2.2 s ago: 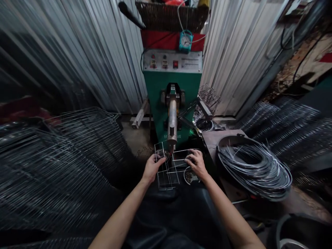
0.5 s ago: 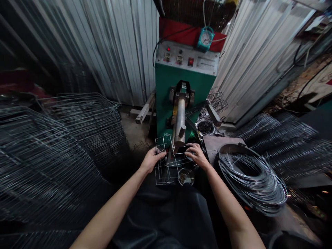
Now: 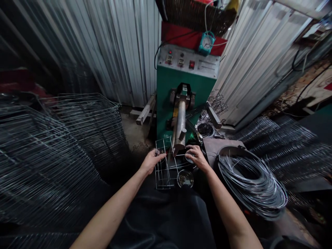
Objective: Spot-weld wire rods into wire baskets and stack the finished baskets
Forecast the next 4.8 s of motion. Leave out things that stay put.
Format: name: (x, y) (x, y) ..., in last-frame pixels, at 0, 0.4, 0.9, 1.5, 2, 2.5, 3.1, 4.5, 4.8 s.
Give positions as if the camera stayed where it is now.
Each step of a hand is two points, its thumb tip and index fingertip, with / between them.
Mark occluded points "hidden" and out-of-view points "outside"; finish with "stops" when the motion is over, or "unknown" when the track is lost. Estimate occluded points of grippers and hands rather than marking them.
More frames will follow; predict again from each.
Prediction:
wire basket with arched handle: (169, 163) (169, 162) (138, 192) (157, 245) (163, 199) (165, 202) (165, 190) (170, 170) (170, 170)
left hand: (166, 154)/(158, 155) (166, 154)/(158, 155) (103, 187)/(102, 191) (140, 215)/(149, 222) (141, 220)/(142, 204) (162, 215)/(156, 205) (165, 193)/(161, 189) (170, 166)/(166, 164) (170, 166)/(166, 164)
right hand: (185, 154)/(185, 156) (185, 154)/(185, 156) (214, 187)/(214, 173) outside (179, 230)/(182, 219) (197, 197)/(194, 191) (179, 166)/(182, 163) (180, 148)/(183, 148) (180, 149)/(183, 148)

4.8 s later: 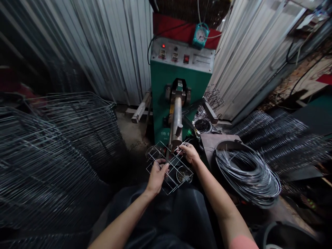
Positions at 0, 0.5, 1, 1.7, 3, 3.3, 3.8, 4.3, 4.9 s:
wire basket with arched handle: (168, 167) (169, 165) (167, 166) (165, 163) (162, 178) (154, 203) (152, 226) (157, 210) (161, 223)
left hand: (168, 163)/(164, 161) (168, 163)/(164, 162) (164, 164)/(159, 165) (162, 159)/(156, 162) (153, 177)/(146, 179) (133, 206)/(126, 206) (130, 211)/(132, 203) (132, 194)/(139, 189) (157, 170)/(161, 163)
right hand: (178, 145)/(180, 145) (179, 146)/(180, 146) (178, 146)/(178, 147) (177, 142)/(177, 143) (185, 163)/(187, 167) (209, 177)/(211, 158) (208, 174)/(211, 177) (203, 172)/(207, 174) (191, 172)/(189, 164)

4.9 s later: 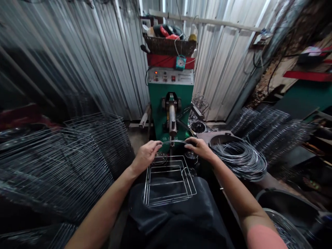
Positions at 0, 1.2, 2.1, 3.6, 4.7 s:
wire basket with arched handle: (169, 178) (175, 196) (177, 197) (178, 196) (151, 202)
left hand: (162, 145)/(164, 144) (164, 148)/(167, 148) (165, 149)/(168, 148) (165, 147)/(166, 150) (166, 155)/(161, 156)
right hand: (183, 147)/(183, 144) (179, 149)/(176, 147) (179, 148)/(176, 147) (180, 148)/(180, 150) (188, 208)/(184, 202)

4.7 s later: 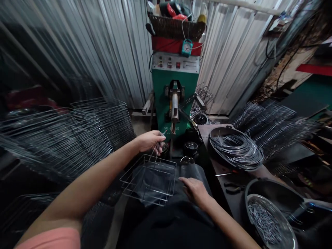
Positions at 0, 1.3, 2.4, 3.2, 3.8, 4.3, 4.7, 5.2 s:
wire basket with arched handle: (151, 178) (166, 162) (163, 162) (161, 161) (161, 166) (161, 165) (160, 156) (159, 152)
left hand: (167, 139)/(162, 140) (169, 170)/(162, 165) (158, 162)/(153, 163) (156, 165)/(152, 165) (157, 159)/(150, 152) (176, 150)/(172, 148) (175, 143)/(172, 142) (174, 139)/(171, 138)
right hand: (185, 188)/(182, 183) (234, 186)/(233, 188) (203, 180)/(204, 184) (180, 143)/(180, 149) (176, 147)/(177, 153) (178, 144)/(179, 150) (177, 138)/(177, 143) (176, 135)/(176, 139)

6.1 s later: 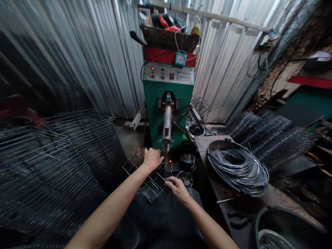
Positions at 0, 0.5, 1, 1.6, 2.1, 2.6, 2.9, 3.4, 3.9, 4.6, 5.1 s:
wire basket with arched handle: (147, 176) (152, 194) (155, 217) (171, 224) (148, 218) (150, 219) (150, 221) (150, 220) (148, 220) (154, 195) (150, 184)
short wire rod: hidden hidden hidden hidden hidden (244, 212) (168, 185) (166, 185) (166, 183) (173, 164) (169, 158)
left hand: (163, 156)/(159, 156) (162, 174)/(161, 168) (151, 171)/(153, 155) (172, 215)/(172, 213) (161, 179)/(162, 179) (162, 182)/(164, 184) (155, 188)/(160, 188) (156, 189)/(163, 186) (121, 219)/(118, 206) (145, 201)/(145, 193) (143, 189)/(143, 184)
right hand: (165, 182)/(163, 184) (190, 196)/(185, 197) (204, 200)/(199, 202) (234, 214)/(230, 211) unknown

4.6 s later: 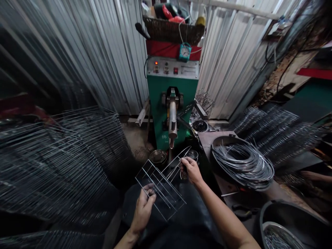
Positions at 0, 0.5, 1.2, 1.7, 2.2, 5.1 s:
wire basket with arched handle: (162, 187) (157, 178) (157, 172) (157, 173) (156, 172) outside
short wire rod: (180, 159) (175, 153) (174, 151) hidden hidden hidden
left hand: (154, 193)/(154, 185) (151, 182)/(150, 178) (152, 175)/(149, 171) (153, 176)/(151, 172) (152, 174)/(150, 173) outside
right hand: (182, 158)/(182, 163) (176, 153)/(176, 158) (176, 155)/(175, 157) (176, 183)/(174, 185) (175, 180)/(171, 180) unknown

